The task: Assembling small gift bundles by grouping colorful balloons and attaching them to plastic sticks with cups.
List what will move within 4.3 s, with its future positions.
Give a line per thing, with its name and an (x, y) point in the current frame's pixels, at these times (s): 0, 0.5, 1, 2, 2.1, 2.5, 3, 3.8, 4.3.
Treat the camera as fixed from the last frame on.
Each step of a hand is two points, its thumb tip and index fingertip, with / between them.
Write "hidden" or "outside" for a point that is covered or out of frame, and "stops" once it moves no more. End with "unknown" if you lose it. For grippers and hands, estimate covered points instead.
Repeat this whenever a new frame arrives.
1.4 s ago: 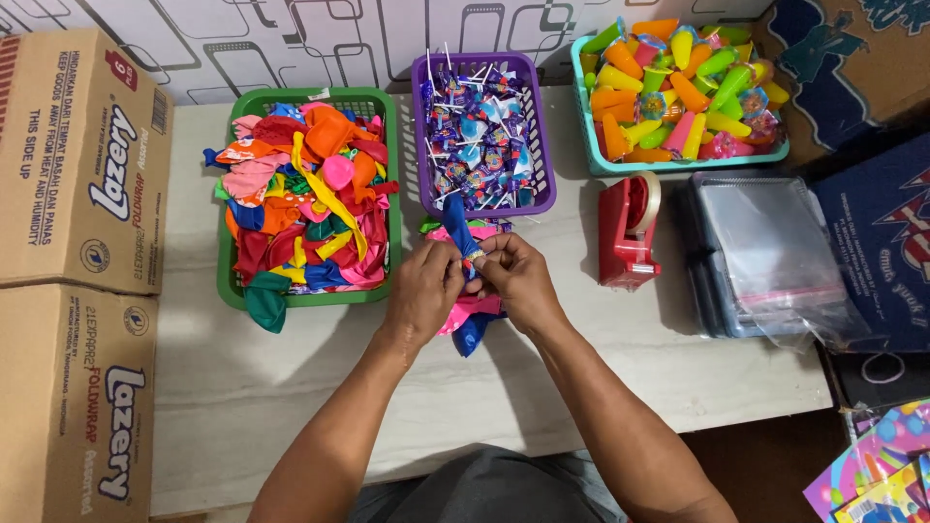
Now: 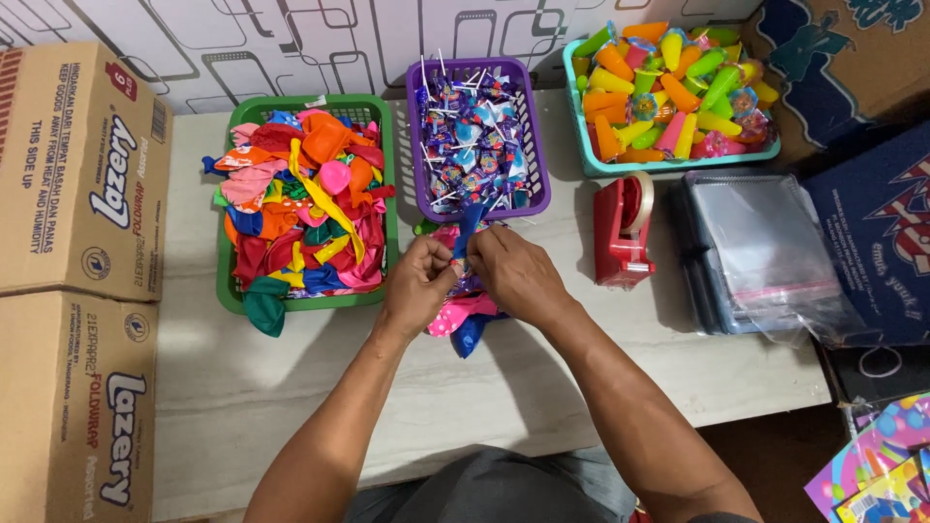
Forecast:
blue balloon on a small stick: (466, 232) (467, 231) (456, 230) (441, 235) (443, 237) (439, 250) (436, 255) (456, 268) (478, 238)
left hand: (453, 267)/(446, 257) (459, 263)/(448, 252) (458, 259)/(460, 253) (453, 271)/(456, 269) (454, 272)/(455, 269) (431, 247)/(419, 212) (415, 224)/(409, 238) (459, 271)/(455, 224) (478, 258)/(458, 266)
right hand: (471, 256)/(475, 253) (477, 266)/(479, 253) (480, 255)/(474, 245) (471, 264)/(472, 252) (469, 262)/(468, 250) (481, 268)/(474, 255) (488, 278)/(480, 262) (498, 273)/(487, 254) (512, 241)/(508, 226)

